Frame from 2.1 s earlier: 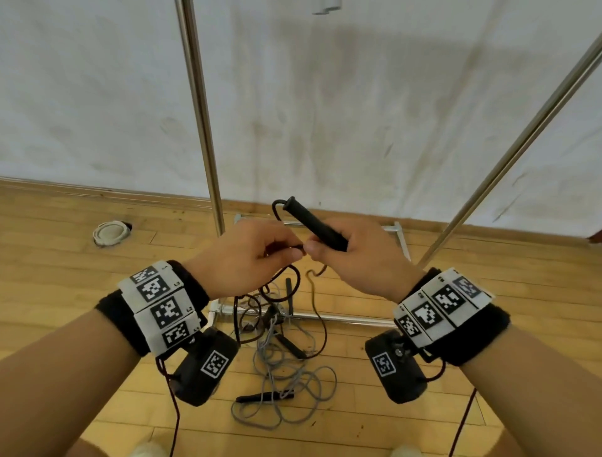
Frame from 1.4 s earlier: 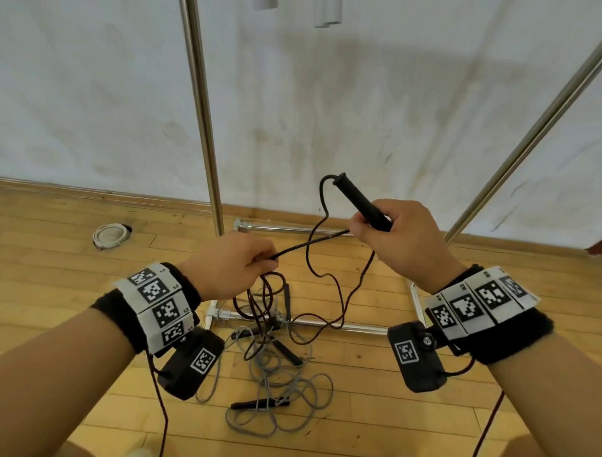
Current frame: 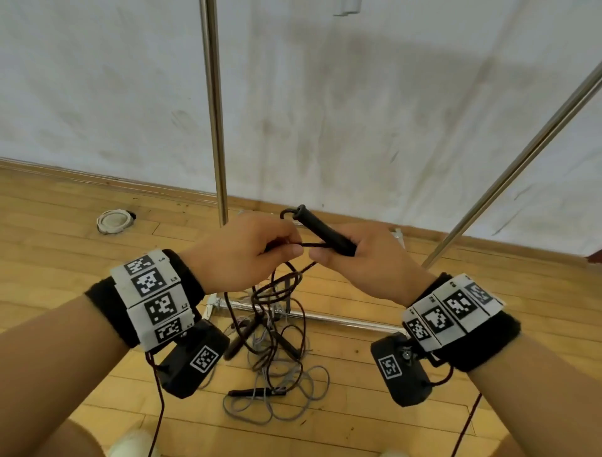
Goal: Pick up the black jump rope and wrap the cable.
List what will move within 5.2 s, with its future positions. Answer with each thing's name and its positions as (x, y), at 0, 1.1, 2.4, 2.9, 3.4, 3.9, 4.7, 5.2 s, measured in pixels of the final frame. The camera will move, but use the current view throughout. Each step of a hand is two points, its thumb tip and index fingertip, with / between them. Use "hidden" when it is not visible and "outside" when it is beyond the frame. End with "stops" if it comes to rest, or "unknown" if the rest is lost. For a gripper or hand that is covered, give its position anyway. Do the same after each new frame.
black jump rope: (325, 232) (330, 221) (321, 229) (386, 183) (336, 224) (326, 220) (318, 235) (315, 227)
left hand: (301, 246)/(298, 256) (299, 250)/(305, 252) (293, 256)/(289, 266) (261, 264)/(258, 269) (295, 255)/(292, 269) (281, 271)/(279, 275) (293, 256)/(290, 267) (289, 268)/(285, 264)
right hand: (311, 251)/(320, 256) (317, 238)/(327, 249) (309, 245)/(326, 258) (361, 197)/(370, 216) (327, 244)/(320, 233) (313, 239)/(323, 248) (307, 254)/(303, 250) (302, 246)/(317, 257)

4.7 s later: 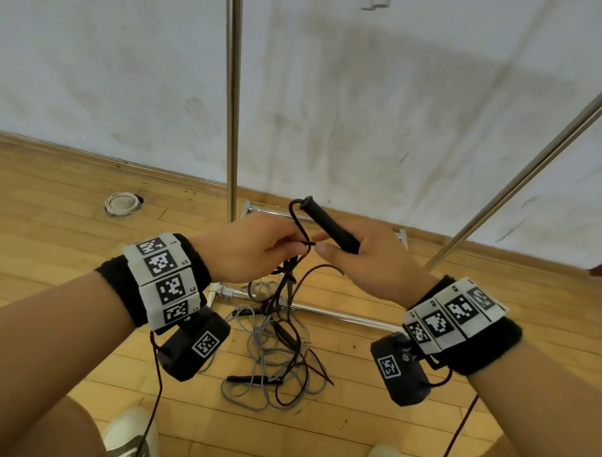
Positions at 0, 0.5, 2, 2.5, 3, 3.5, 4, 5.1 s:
black jump rope: (330, 225) (328, 218) (371, 196) (349, 213) (328, 217) (343, 213) (320, 230) (317, 228)
left hand: (304, 244)/(300, 255) (299, 256)/(295, 251) (267, 244)/(287, 230) (283, 241)/(281, 254) (292, 260)/(293, 250) (292, 262)/(295, 236) (287, 250)/(298, 237) (288, 228)/(297, 223)
right hand: (318, 244)/(314, 239) (315, 235)/(328, 246) (354, 211)/(369, 230) (331, 233)/(332, 218) (315, 235)/(326, 245) (331, 231)/(339, 238) (297, 253)/(307, 251) (294, 267)/(302, 253)

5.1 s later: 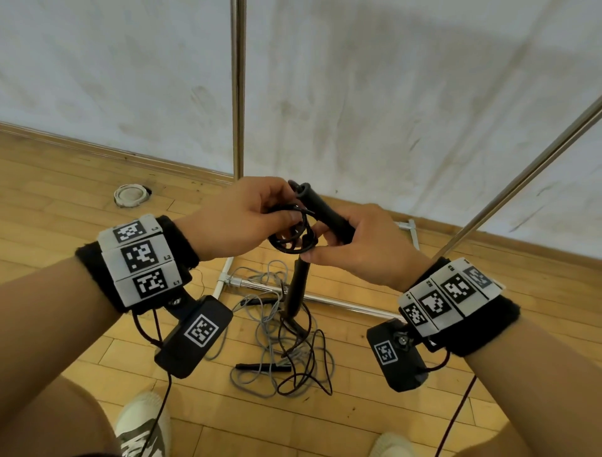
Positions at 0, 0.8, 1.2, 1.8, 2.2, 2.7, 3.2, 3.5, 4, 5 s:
black jump rope: (325, 213) (331, 208) (334, 212) (333, 218) (341, 212) (365, 205) (357, 188) (367, 182) (375, 185) (372, 196)
left hand: (296, 214)/(305, 208) (321, 242)/(310, 224) (310, 237)/(306, 225) (294, 207)/(298, 213) (285, 182)/(286, 194) (237, 172)/(239, 190) (298, 234)/(291, 226) (322, 237)/(314, 236) (296, 208)/(295, 208) (302, 209)/(299, 226)
right hand: (302, 252)/(310, 238) (306, 246)/(323, 241) (317, 231)/(312, 235) (320, 243)/(327, 248) (324, 230)/(338, 242) (350, 215)/(360, 230) (338, 201)/(345, 220) (346, 195)/(353, 214) (356, 196)/(383, 218) (357, 203)/(366, 217)

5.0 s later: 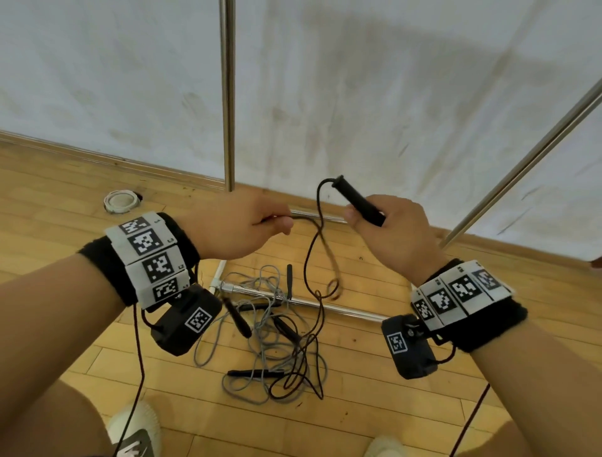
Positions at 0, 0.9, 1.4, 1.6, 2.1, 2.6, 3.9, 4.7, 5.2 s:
black jump rope: (358, 202) (428, 161) (329, 216) (345, 195) (421, 169) (337, 236) (345, 194) (336, 174) (286, 143)
left hand: (291, 215)/(288, 232) (269, 230)/(265, 250) (300, 219)/(292, 236) (284, 249)/(278, 262) (268, 253)/(273, 239) (314, 215)/(309, 203) (339, 237)/(333, 227) (319, 211)/(324, 209) (282, 173)/(283, 181)
right hand: (345, 209)/(354, 223) (401, 176)/(399, 166) (312, 231)/(321, 244) (325, 209)/(335, 225) (395, 176)/(394, 178) (323, 236)/(325, 219) (339, 198)/(343, 185) (365, 200)/(355, 212) (363, 193)/(356, 201)

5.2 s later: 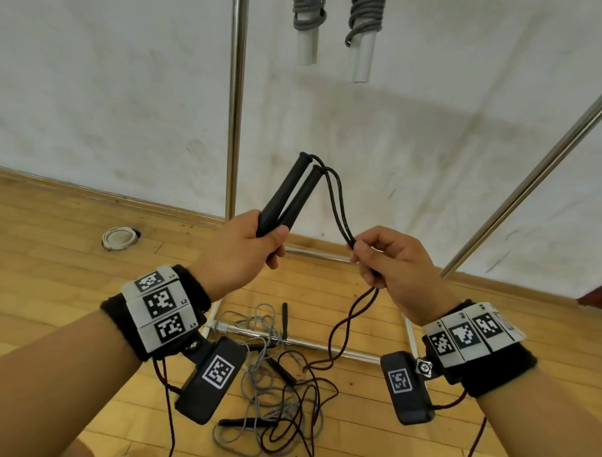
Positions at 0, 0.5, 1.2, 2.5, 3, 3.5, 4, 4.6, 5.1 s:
black jump rope: (288, 200) (328, 220) (322, 224) (313, 333) (309, 263) (317, 250) (330, 274) (332, 361) (312, 324)
left hand: (283, 226)/(284, 232) (309, 259)/(320, 255) (315, 240)/(311, 253) (294, 340)/(280, 343) (289, 283)/(287, 292) (301, 267)/(303, 278) (312, 294)/(317, 298) (304, 364)/(296, 360) (290, 329)/(281, 331)
right hand: (357, 244)/(350, 251) (322, 269)/(317, 266) (318, 282)/(311, 284) (299, 298)/(315, 320) (288, 283)/(303, 284) (318, 294)/(313, 299) (318, 315)/(314, 327) (315, 328)/(332, 337) (308, 296)/(318, 312)

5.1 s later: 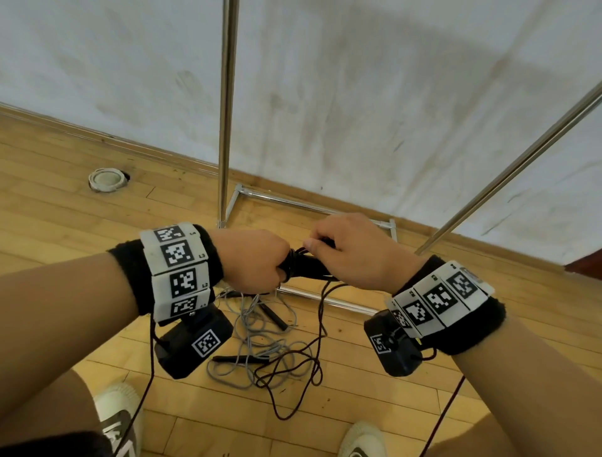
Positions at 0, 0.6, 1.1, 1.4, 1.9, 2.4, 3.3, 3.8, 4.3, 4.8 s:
black jump rope: (309, 267) (307, 217) (317, 197) (325, 207) (331, 259) (321, 306) (320, 217) (331, 229) (331, 283) (319, 298)
left hand: (284, 271)/(275, 273) (289, 231)/(287, 229) (303, 214)/(301, 219) (310, 223)/(317, 225) (312, 271)/(316, 274) (299, 310)/(288, 305) (307, 229)/(305, 234) (314, 243)/(316, 246) (307, 291)/(303, 294) (298, 299)/(290, 294)
right hand: (305, 237)/(315, 254) (299, 239)/(312, 223) (316, 231)/(315, 226) (325, 245)/(318, 243) (332, 274)/(324, 281) (310, 254)/(329, 280) (323, 244)/(315, 251) (331, 263)/(322, 267) (333, 291)/(339, 294) (323, 260)/(332, 288)

